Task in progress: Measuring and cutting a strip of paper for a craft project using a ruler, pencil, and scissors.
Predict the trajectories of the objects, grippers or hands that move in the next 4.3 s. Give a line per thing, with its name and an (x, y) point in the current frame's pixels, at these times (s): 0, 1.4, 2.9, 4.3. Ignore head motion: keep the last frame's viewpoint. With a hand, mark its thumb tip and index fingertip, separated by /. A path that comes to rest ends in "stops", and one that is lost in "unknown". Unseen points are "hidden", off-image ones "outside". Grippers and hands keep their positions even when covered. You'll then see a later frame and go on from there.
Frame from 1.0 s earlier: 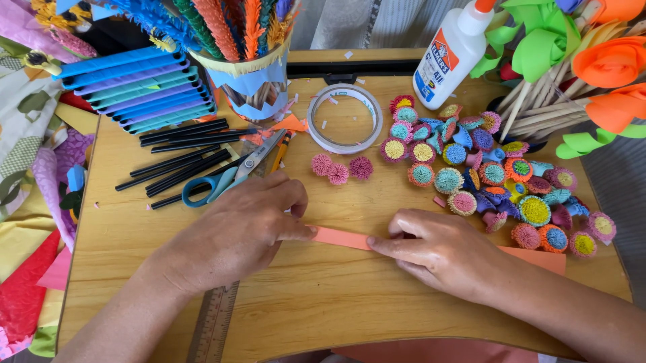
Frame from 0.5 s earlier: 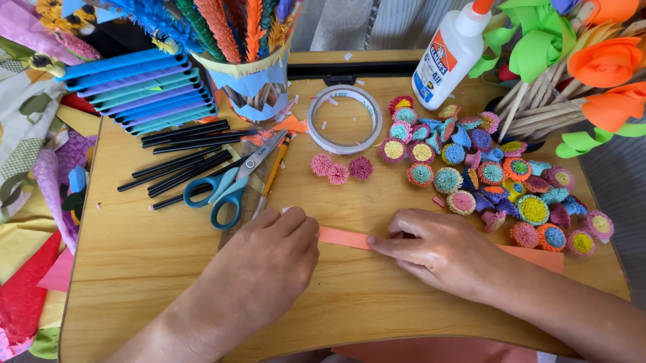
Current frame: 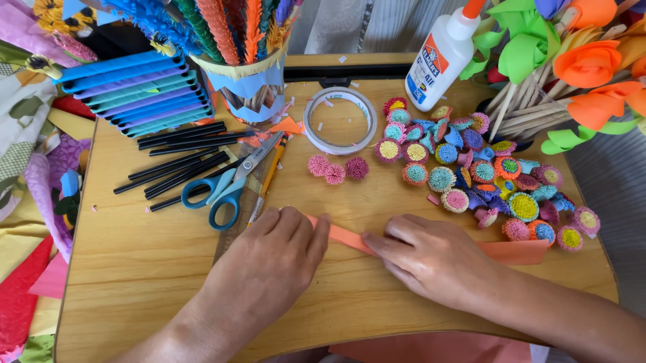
salmon-orange paper strip: (358, 243) (358, 242) (372, 240) (375, 242)
left hand: (304, 246)/(324, 218) (317, 250)/(322, 218) (327, 247)/(354, 223) (333, 235)/(353, 218)
right hand: (379, 251)/(367, 238) (391, 259)/(371, 242) (404, 262)/(384, 245) (389, 245)/(381, 243)

